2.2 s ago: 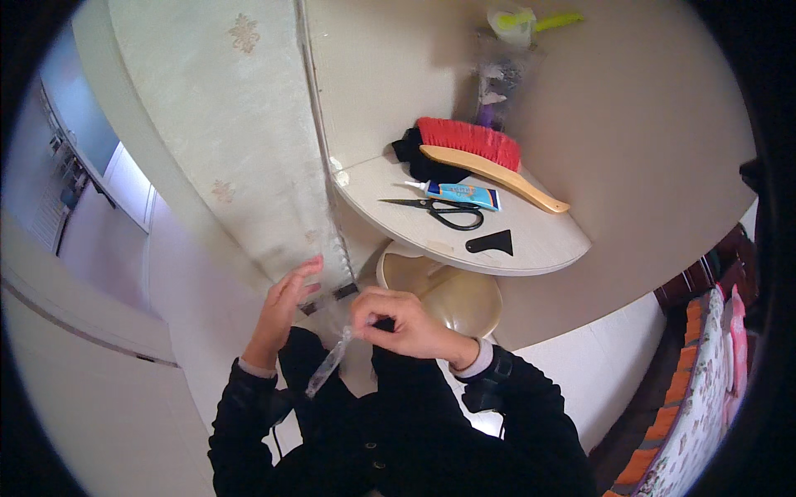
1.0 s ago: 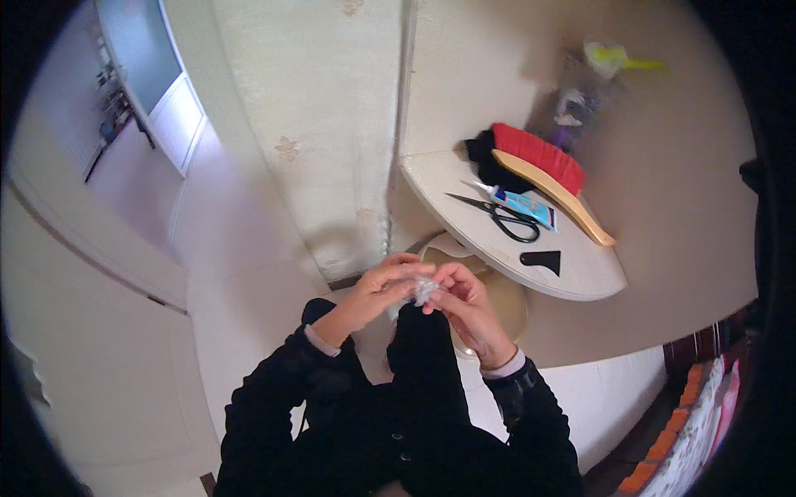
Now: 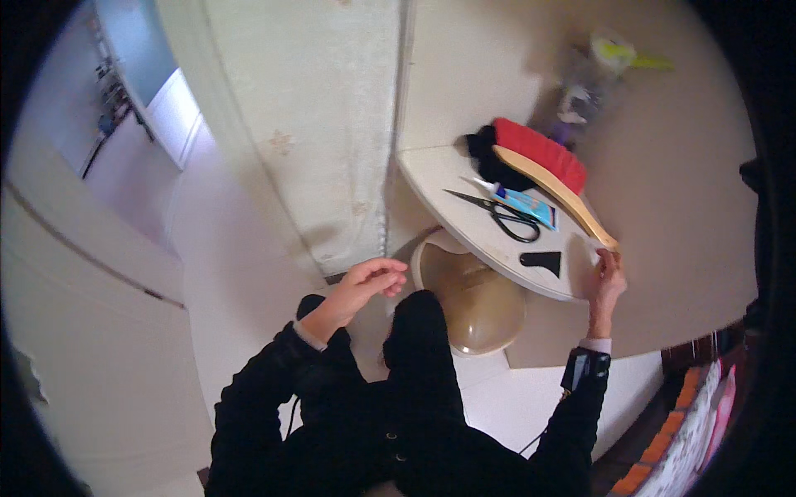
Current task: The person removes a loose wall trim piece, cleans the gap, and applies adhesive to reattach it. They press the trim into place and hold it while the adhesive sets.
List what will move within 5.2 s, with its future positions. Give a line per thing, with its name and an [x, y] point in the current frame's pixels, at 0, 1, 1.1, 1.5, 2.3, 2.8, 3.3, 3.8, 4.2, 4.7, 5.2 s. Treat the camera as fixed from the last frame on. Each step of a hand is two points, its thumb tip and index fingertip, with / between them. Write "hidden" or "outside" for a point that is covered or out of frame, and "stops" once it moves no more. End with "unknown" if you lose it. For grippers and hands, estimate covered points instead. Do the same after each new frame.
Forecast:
clear tape strip: hidden hidden hidden hidden [399, 152] [396, 151] [395, 160] [402, 150] [399, 157] [389, 185] [501, 255]
left hand: [393, 274]/[404, 267] [394, 145]/[394, 127] [394, 145]/[393, 130] [391, 143]/[392, 139] [393, 155]/[395, 151] [390, 147]/[391, 140] [393, 140]/[394, 130] [397, 150]/[394, 130] [387, 147]/[393, 129] [384, 144]/[395, 128] [367, 198]/[372, 194]
right hand: [601, 258]/[602, 254] [457, 228]/[452, 214] [434, 227]/[428, 213] [415, 232]/[408, 221] [404, 156]/[407, 157] [404, 146]/[407, 155] [404, 152]/[405, 163] [409, 142]/[408, 156] [412, 154]/[412, 159] [393, 198]/[400, 200] [496, 243]/[498, 230]

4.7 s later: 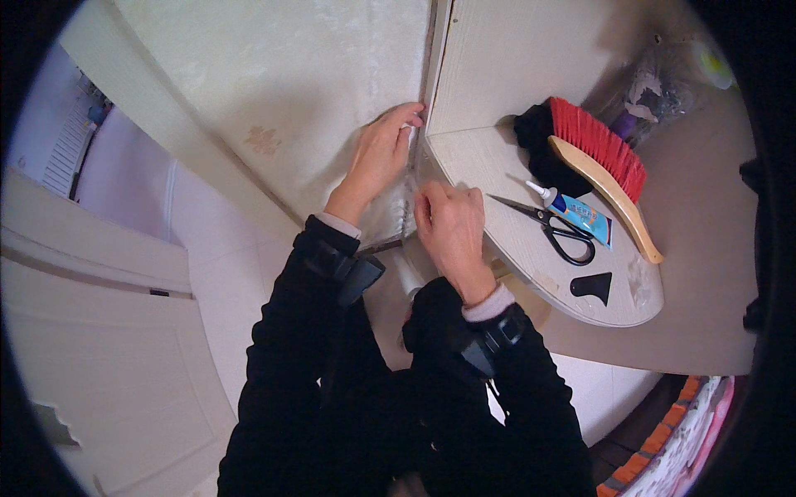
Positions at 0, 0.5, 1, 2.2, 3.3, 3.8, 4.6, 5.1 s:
clear tape strip: [414, 183] [555, 292] [637, 278] hidden hidden hidden hidden hidden
clear tape strip: hidden hidden hidden [409, 185] [426, 183] [445, 232] [479, 334] [648, 275]
left hand: [406, 126]/[420, 104] [385, 193]/[391, 186] [397, 227]/[402, 222] [387, 181]/[397, 158] [390, 182]/[400, 158] [394, 185]/[400, 159] [418, 178]/[412, 164] [401, 171]/[400, 143]
right hand: [421, 200]/[430, 204] [550, 274]/[555, 262] [639, 297]/[640, 291] [413, 205]/[416, 179] [435, 193]/[436, 188] [455, 185]/[453, 178] [486, 339]/[494, 328] [653, 291]/[655, 286]

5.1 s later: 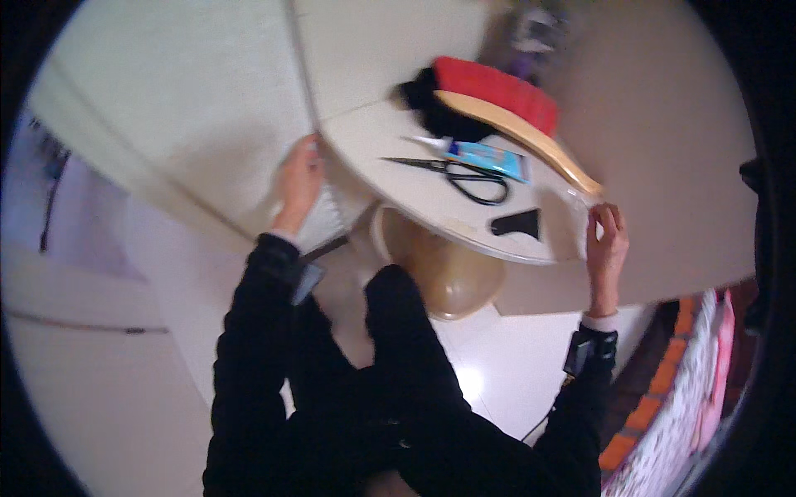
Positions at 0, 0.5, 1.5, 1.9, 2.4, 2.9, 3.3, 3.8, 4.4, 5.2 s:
clear tape strip: hidden hidden [335, 166] [341, 176] [388, 254] [610, 203] [579, 204] hidden hidden hidden
clear tape strip: hidden hidden hidden hidden hidden hidden hidden hidden [337, 184] [361, 239]
left hand: [319, 162]/[313, 138] [317, 150]/[316, 142] [337, 169]/[336, 164] [342, 194]/[347, 191] [298, 213]/[302, 209] [301, 259]/[305, 259] [311, 268]/[319, 266] [303, 232]/[309, 228] [314, 203]/[318, 185] [312, 208]/[314, 185]
right hand: [595, 218]/[596, 212] [586, 212]/[588, 208] [341, 168]/[334, 172] [353, 171]/[357, 158] [393, 249]/[394, 249] [620, 221]/[624, 214] [582, 222]/[581, 214] [392, 246]/[382, 231] [338, 191]/[341, 186] [365, 229]/[363, 225]

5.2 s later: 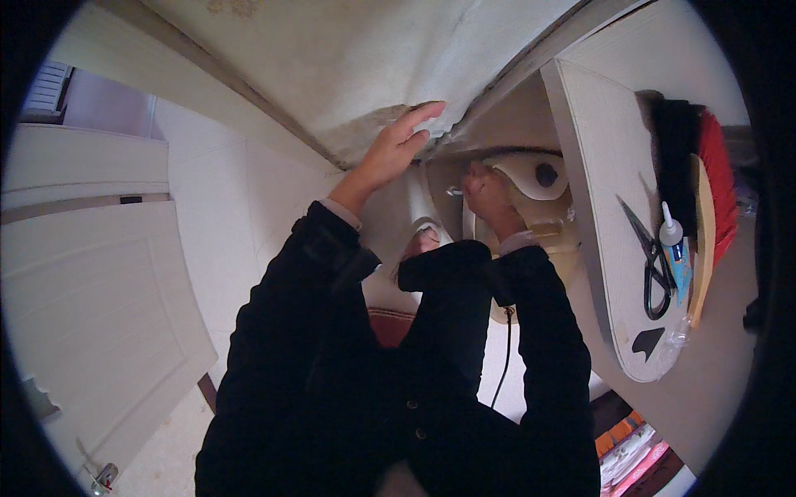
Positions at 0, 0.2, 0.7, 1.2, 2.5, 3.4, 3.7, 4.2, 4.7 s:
clear tape strip: [455, 190] [449, 150] [448, 137] [451, 190] hidden [681, 354] [679, 329] [670, 320] [678, 341]
left hand: [425, 138]/[439, 108] [425, 139]/[438, 108] [425, 143]/[439, 111] [425, 145]/[440, 114] [426, 144]/[440, 114] [343, 189]/[351, 177] [330, 186]/[338, 175] [330, 188]/[338, 174] [315, 185]/[323, 176]
right hand: [466, 182]/[465, 175] [452, 161]/[456, 152] [446, 146]/[452, 133] [447, 184]/[452, 184] [427, 176]/[427, 174] [681, 370]/[688, 367] [677, 339]/[679, 334] [675, 326]/[676, 323] [701, 341]/[711, 330]

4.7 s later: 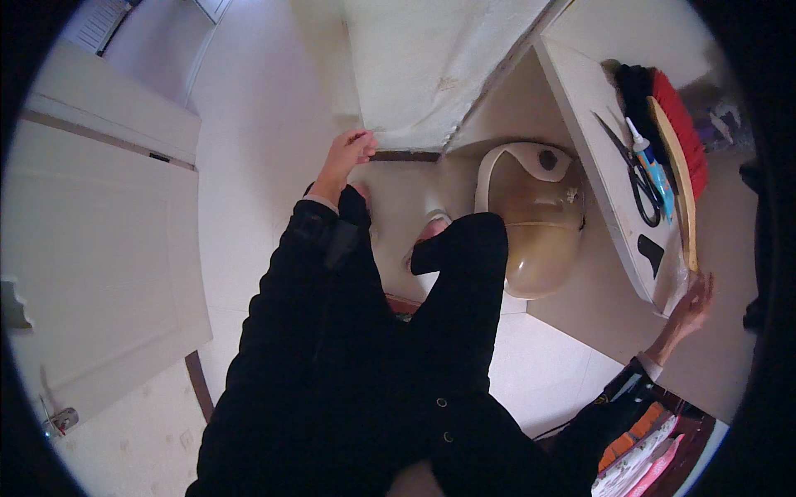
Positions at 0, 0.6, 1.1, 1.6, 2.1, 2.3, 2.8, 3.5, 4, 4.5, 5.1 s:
clear tape strip: hidden [451, 136] [462, 138] [472, 147] [451, 146] [449, 146] [453, 156] [439, 180] [450, 149] [420, 194] [427, 215]
left hand: [367, 135]/[372, 133] [351, 144]/[354, 140] [348, 147]/[355, 146] [356, 148]/[361, 147] [355, 148]/[359, 148] [358, 149]/[363, 149] [361, 151]/[366, 151] [366, 151]/[370, 152] [365, 156]/[369, 156] [365, 155]/[367, 156] [411, 211]/[414, 214]
right hand: [702, 275]/[708, 269] [447, 155]/[459, 137] [461, 144]/[464, 144] [475, 158]/[480, 162] [460, 141]/[447, 153] [457, 136]/[447, 151] [458, 155]/[461, 161] [440, 197]/[442, 197] [447, 164]/[446, 161] [423, 199]/[429, 195] [436, 211]/[430, 200]

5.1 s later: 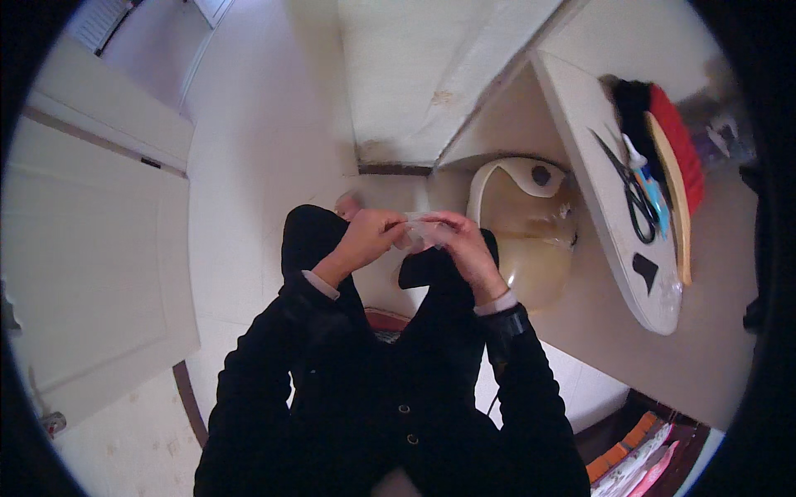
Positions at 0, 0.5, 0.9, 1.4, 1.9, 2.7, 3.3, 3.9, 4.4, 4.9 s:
clear tape strip: [420, 232] [480, 258] [488, 285] [502, 344] [484, 323] [489, 389] [508, 388] [583, 364] [621, 351] [606, 318]
left hand: [404, 228]/[406, 231] [479, 244]/[497, 234] [488, 275]/[490, 268] [493, 340]/[496, 335] [471, 327]/[474, 325] [476, 383]/[478, 381] [489, 387]/[490, 386] [575, 350]/[591, 350] [614, 332]/[641, 301] [598, 318]/[611, 296]
right hand: [429, 229]/[424, 218] [509, 277]/[498, 263] [505, 299]/[497, 279] [519, 315]/[502, 306] [511, 301]/[491, 291] [520, 410]/[517, 384] [540, 406]/[533, 381] [576, 371]/[596, 349] [622, 364]/[640, 346] [612, 322]/[623, 320]

